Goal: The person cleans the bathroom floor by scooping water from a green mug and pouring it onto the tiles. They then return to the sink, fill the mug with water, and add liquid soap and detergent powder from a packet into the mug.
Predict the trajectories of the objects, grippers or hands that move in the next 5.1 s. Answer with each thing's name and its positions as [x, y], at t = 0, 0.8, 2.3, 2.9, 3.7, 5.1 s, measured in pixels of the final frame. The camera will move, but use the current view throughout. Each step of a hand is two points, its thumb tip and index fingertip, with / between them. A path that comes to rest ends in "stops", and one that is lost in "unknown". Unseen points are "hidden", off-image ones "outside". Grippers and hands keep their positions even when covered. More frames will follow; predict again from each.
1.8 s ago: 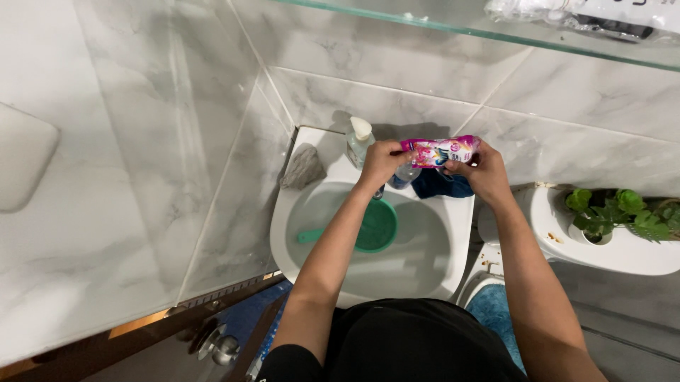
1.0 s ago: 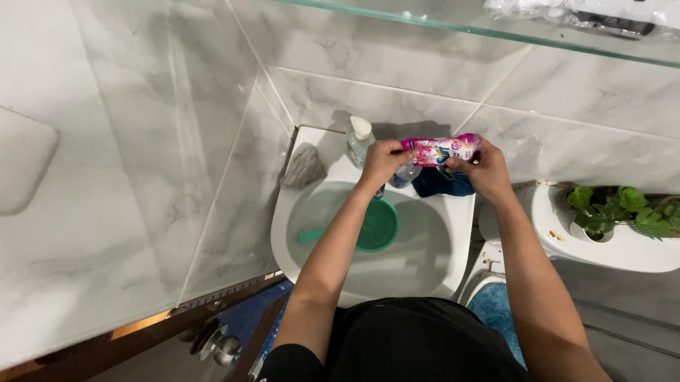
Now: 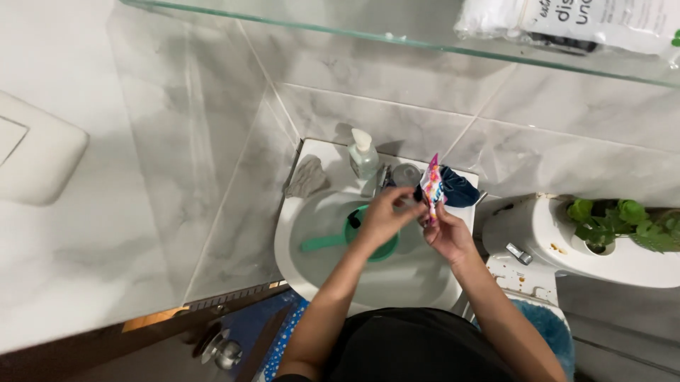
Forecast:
pink Surf detergent packet: [431, 189] [388, 200] [329, 141] stops
clear bottle with purple label: [404, 177] [404, 177] [394, 174] [419, 229] [397, 219] [384, 214]
left hand: [425, 208]/[412, 193] [379, 213]/[378, 207] [368, 223]/[360, 214] [349, 228]/[344, 211] [340, 259]/[330, 235] [385, 174]/[384, 178]
right hand: [440, 202]/[433, 205] [393, 216]/[396, 201] [386, 194]/[421, 161] [405, 232]/[429, 210] [395, 236]/[403, 205] [382, 230]/[393, 202]

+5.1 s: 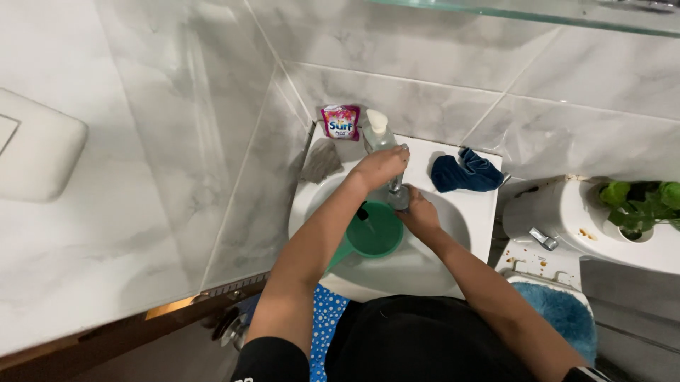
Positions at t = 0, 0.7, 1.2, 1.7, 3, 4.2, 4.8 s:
left hand: [399, 157]/[399, 160] [417, 157]/[416, 163] [420, 171]/[415, 163] [421, 166]/[414, 162] [413, 155]/[407, 157] [410, 165]/[409, 163] [405, 162]/[404, 162]

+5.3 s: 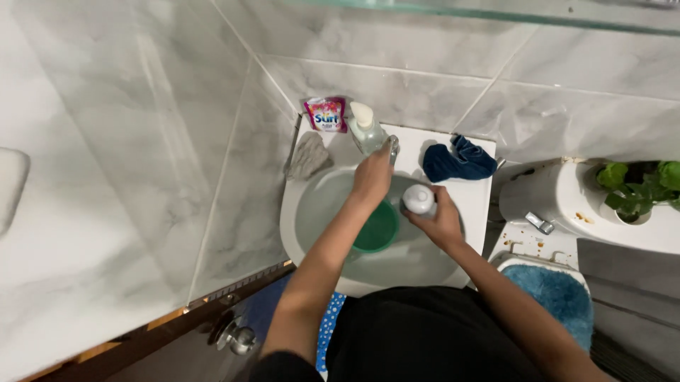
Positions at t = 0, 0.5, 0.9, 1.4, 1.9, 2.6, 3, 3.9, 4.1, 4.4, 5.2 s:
clear bottle with purple label: [418, 202] [399, 217] [406, 224] [396, 237] [398, 234] [403, 227] [410, 243] [411, 228] [413, 243] [423, 246] [416, 173]
black pump cap: hidden [360, 199] [345, 200] [330, 200] [384, 207] [383, 200] [402, 192] [386, 196] [396, 192] [404, 188] [414, 153]
left hand: [389, 164]/[388, 141] [373, 200]/[354, 203] [358, 209]/[347, 205] [344, 207]/[332, 191] [393, 217]/[396, 209] [398, 213]/[389, 198] [411, 202]/[419, 192] [418, 193]/[410, 201] [423, 197]/[422, 204] [424, 197]/[428, 198] [427, 185]/[409, 152]
right hand: [403, 214]/[427, 190] [395, 223]/[402, 200] [400, 243]/[402, 209] [390, 261]/[386, 226] [381, 264]/[382, 227] [389, 251]/[391, 215] [415, 250]/[390, 241] [395, 251]/[397, 213] [411, 240]/[393, 226] [446, 227]/[398, 244] [404, 202]/[415, 172]

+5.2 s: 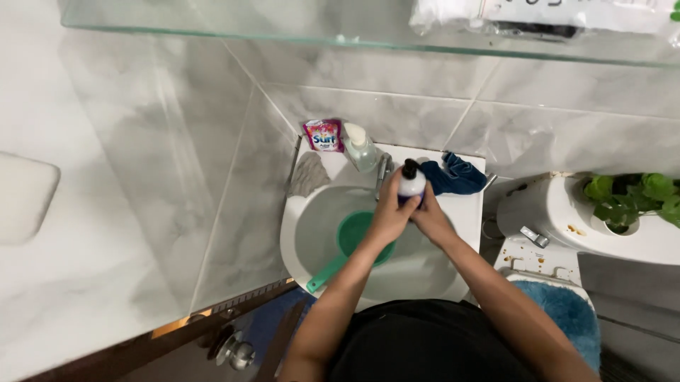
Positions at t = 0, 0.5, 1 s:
clear bottle with purple label: [411, 188] [408, 168] [406, 167]
black pump cap: [409, 169] [412, 157] [415, 153]
left hand: [420, 197]/[402, 166] [400, 181]/[396, 157] [380, 233]/[379, 222]
right hand: [400, 215]/[410, 186] [395, 183]/[418, 149] [393, 235]/[397, 225]

